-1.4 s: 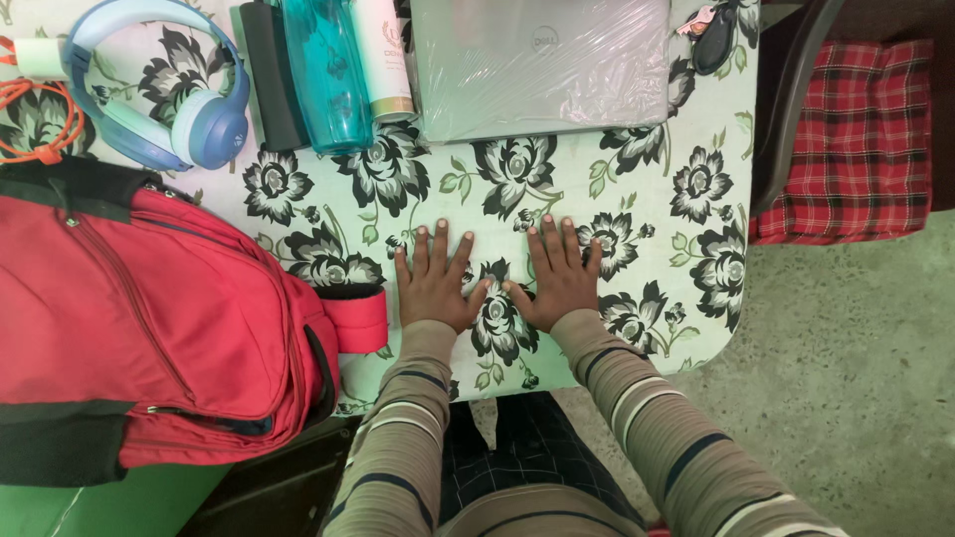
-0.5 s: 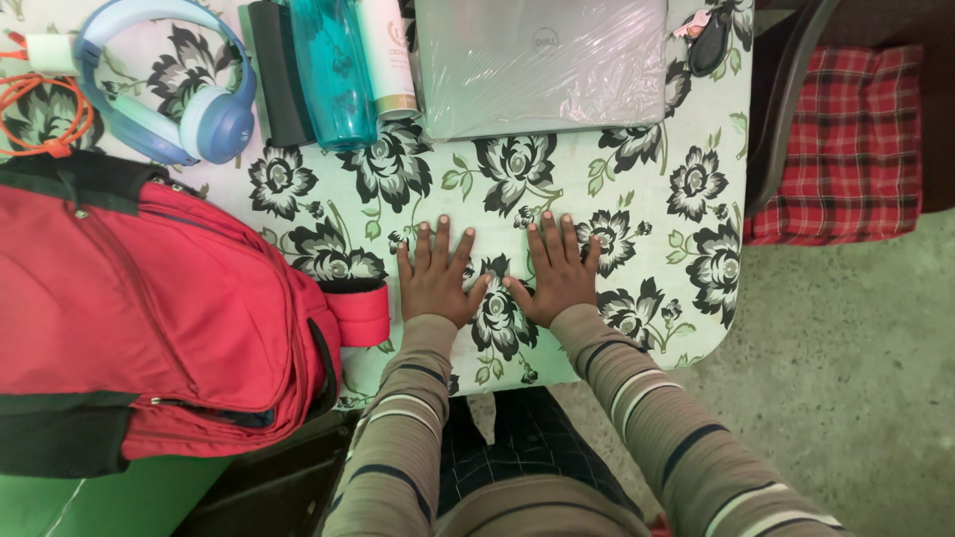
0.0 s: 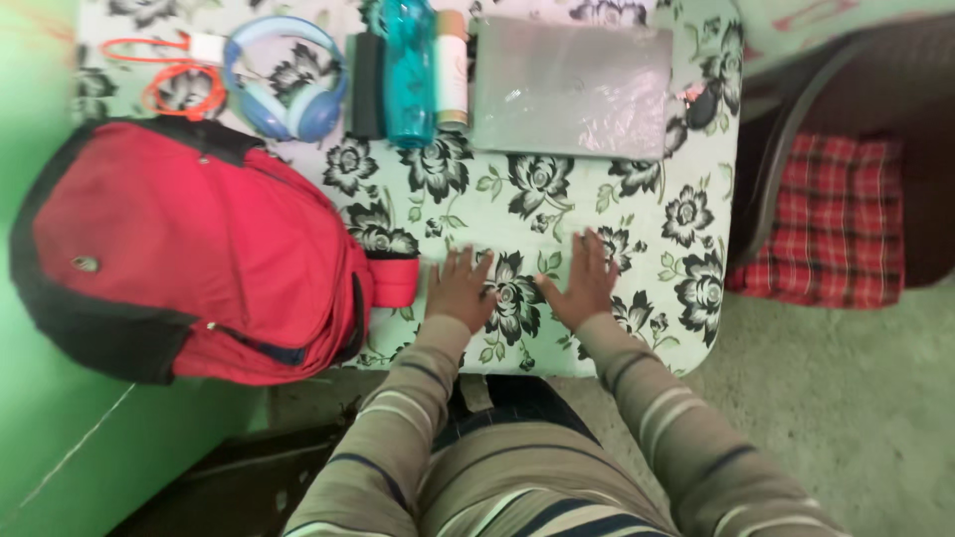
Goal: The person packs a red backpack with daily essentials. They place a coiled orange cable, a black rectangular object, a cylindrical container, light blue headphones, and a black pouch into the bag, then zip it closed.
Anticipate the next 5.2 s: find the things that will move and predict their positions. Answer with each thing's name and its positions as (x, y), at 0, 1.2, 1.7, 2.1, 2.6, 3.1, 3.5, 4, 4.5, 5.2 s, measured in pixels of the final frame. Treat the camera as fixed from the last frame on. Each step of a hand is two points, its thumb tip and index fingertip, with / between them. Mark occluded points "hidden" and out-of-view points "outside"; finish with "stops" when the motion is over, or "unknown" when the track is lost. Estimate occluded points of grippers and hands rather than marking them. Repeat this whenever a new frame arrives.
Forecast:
red and black backpack: (187, 254) (187, 254) (185, 226) (171, 228) (34, 307) (310, 296) (381, 261) (380, 253) (384, 247) (387, 245)
left hand: (496, 295)/(488, 252) (386, 287)/(360, 236) (333, 323)/(303, 268) (320, 308)/(301, 286) (119, 353)/(86, 322) (414, 342)/(394, 329) (403, 297)/(383, 297) (441, 319)/(422, 318) (502, 342)/(492, 327) (424, 239)/(420, 195)
right hand: (539, 279)/(578, 235) (421, 249)/(428, 238) (338, 263)/(373, 239) (340, 249)/(348, 230) (218, 275)/(218, 177) (480, 276)/(472, 211) (551, 272)/(557, 244) (556, 261)/(561, 251) (569, 219)/(584, 205) (469, 182)/(465, 157)

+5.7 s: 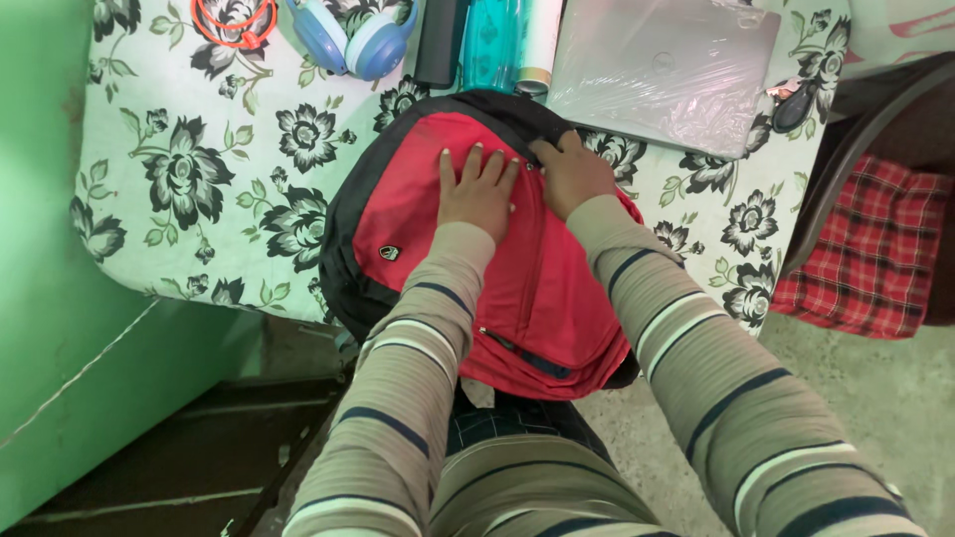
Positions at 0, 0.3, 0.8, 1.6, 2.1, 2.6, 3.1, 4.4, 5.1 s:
red and black backpack: (489, 246) (490, 253) (494, 251) (485, 246) (494, 241) (495, 237) (494, 231) (510, 238) (510, 238)
orange cable with white charger: (234, 18) (234, 18) (234, 18) (234, 18) (234, 18) (234, 18) (234, 18) outside outside
left hand: (511, 205)/(515, 160) (512, 201)/(518, 166) (518, 197)/(511, 168) (531, 295)/(502, 273) (502, 276)/(492, 290) (507, 273)/(495, 289) (511, 271)/(489, 277) (310, 61)/(312, 57) outside
right hand: (544, 172)/(534, 149) (539, 186)/(547, 176) (554, 268)/(568, 262) (520, 360)/(528, 346) (528, 319)/(528, 273) (549, 280)/(523, 253) (522, 233)/(527, 217) (318, 103)/(327, 54) (351, 66)/(368, 24)

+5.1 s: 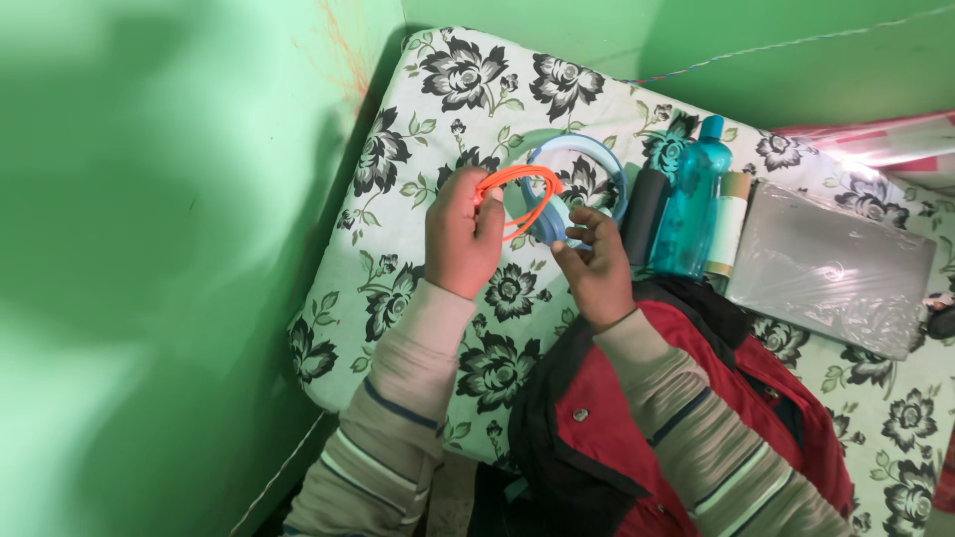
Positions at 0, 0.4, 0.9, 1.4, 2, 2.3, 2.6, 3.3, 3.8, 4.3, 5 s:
orange cable with white charger: (518, 200) (663, 380) outside outside outside outside outside outside outside outside (794, 510)
left hand: (495, 194)/(491, 184) (594, 273)/(584, 264) (913, 489)/(877, 436) (897, 520)/(872, 479) (929, 432)/(911, 446) (950, 448)/(926, 458) outside outside (830, 514)/(812, 525) (820, 494)/(813, 505) (658, 397)/(672, 408)
right hand: (555, 247)/(574, 214) (626, 320)/(657, 243) (847, 372)/(807, 350) (951, 445)/(883, 425) (888, 434)/(815, 361) (909, 458)/(793, 366) (807, 409)/(742, 372) (836, 378)/(801, 356) (866, 459)/(855, 393) (909, 536)/(815, 411) (771, 448)/(764, 393)

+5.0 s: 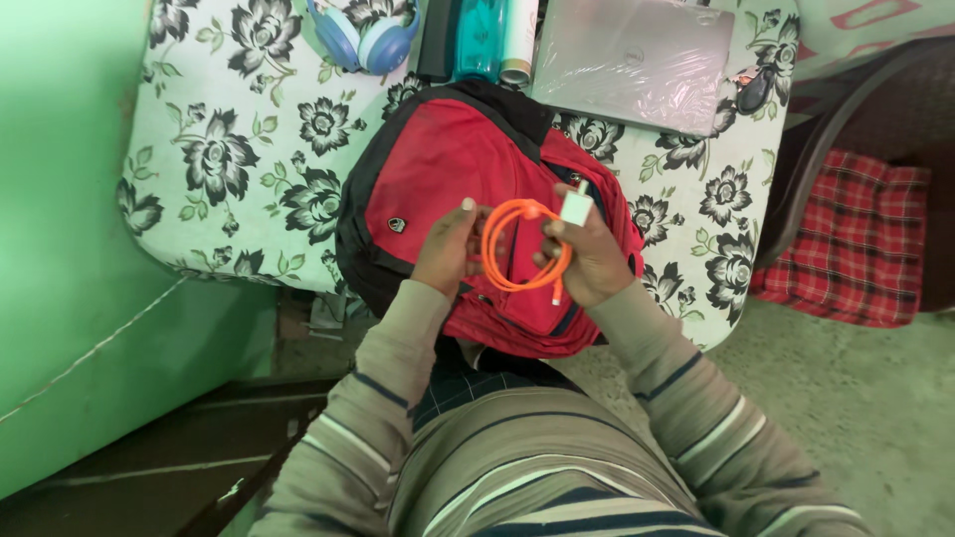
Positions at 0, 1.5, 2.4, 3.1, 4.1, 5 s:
left hand: (469, 209)/(489, 222) (491, 244)/(478, 246) (507, 246)/(494, 247) (513, 248)/(503, 246) (507, 248)/(496, 241) (478, 248)/(469, 245)
right hand: (554, 228)/(560, 190) (534, 214)/(556, 195) (497, 233)/(497, 216) (487, 218)/(483, 201) (464, 212)/(460, 195) (452, 247)/(446, 231)

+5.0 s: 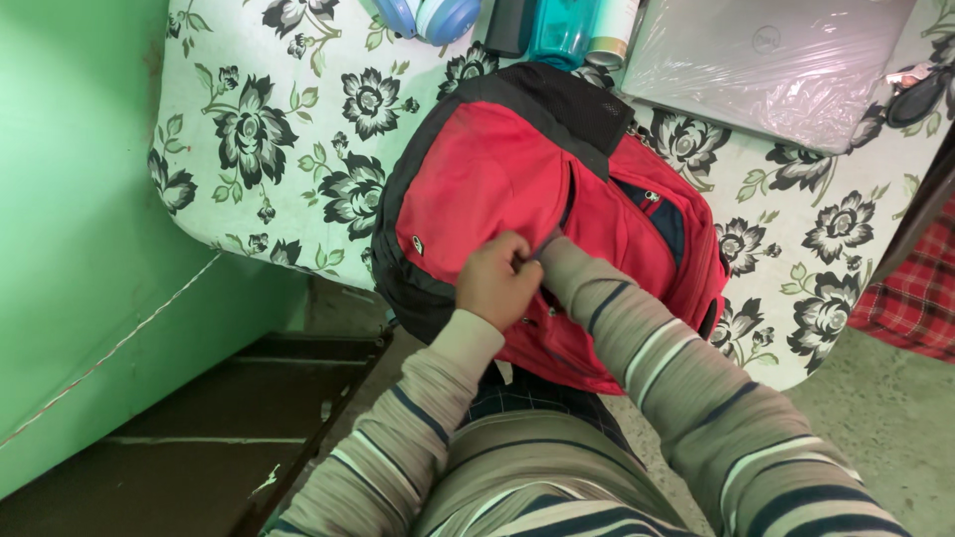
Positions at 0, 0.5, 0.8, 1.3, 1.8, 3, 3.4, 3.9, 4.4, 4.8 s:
black rectangular power bank: (510, 25) (510, 25) (510, 25) (510, 25) (510, 25) outside outside (508, 3) (576, 185) (627, 248)
left hand: (533, 264)/(522, 257) (524, 256)/(514, 255) (542, 272)/(528, 267) (551, 261)/(542, 245) (514, 230)/(511, 217) (520, 62)/(493, 27) (523, 62)/(487, 7) (513, 63)/(478, 24) (561, 260)/(526, 209) (613, 327)/(584, 273)
right hand: (496, 236)/(491, 216) (557, 254)/(560, 228) (537, 268)/(537, 251) (595, 271)/(591, 257) (568, 284)/(571, 274) (578, 263)/(588, 256) (578, 260)/(590, 254) (582, 244)/(599, 232) (593, 251)/(594, 228) (610, 274)/(605, 259)

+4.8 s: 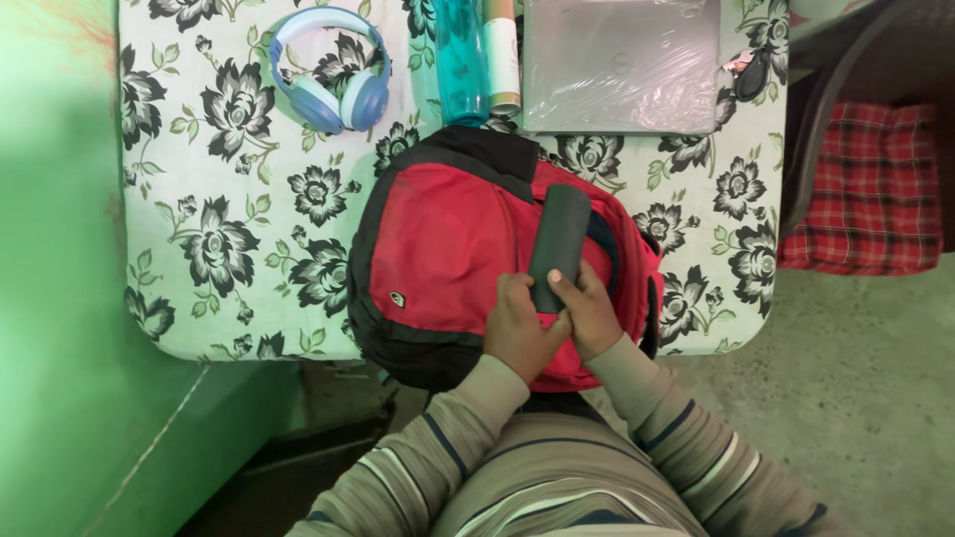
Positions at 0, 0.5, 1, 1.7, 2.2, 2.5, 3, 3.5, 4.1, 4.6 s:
red and black backpack: (500, 261) (500, 261) (490, 263) (494, 261) (499, 262) (492, 258) (481, 265) stops
black rectangular power bank: (558, 248) (566, 275) (578, 292) (514, 246) (520, 244) (553, 235) (459, 147) (408, 93) (406, 79) (415, 76)
left hand: (568, 315)/(531, 277) (559, 313)/(533, 289) (486, 254)/(468, 257) (484, 254)/(471, 268) (474, 254)/(462, 268) (503, 262)/(483, 271) (472, 189)/(454, 161) (422, 132)/(402, 119) (426, 128)/(401, 111) (433, 138)/(416, 124)
right hand: (556, 273)/(551, 262) (572, 292)/(562, 271) (586, 304)/(573, 281) (516, 254)/(501, 222) (538, 241)/(532, 225) (586, 240)/(578, 224) (478, 185)/(482, 155) (427, 163)/(440, 109) (432, 138)/(444, 112) (503, 124)/(525, 111)

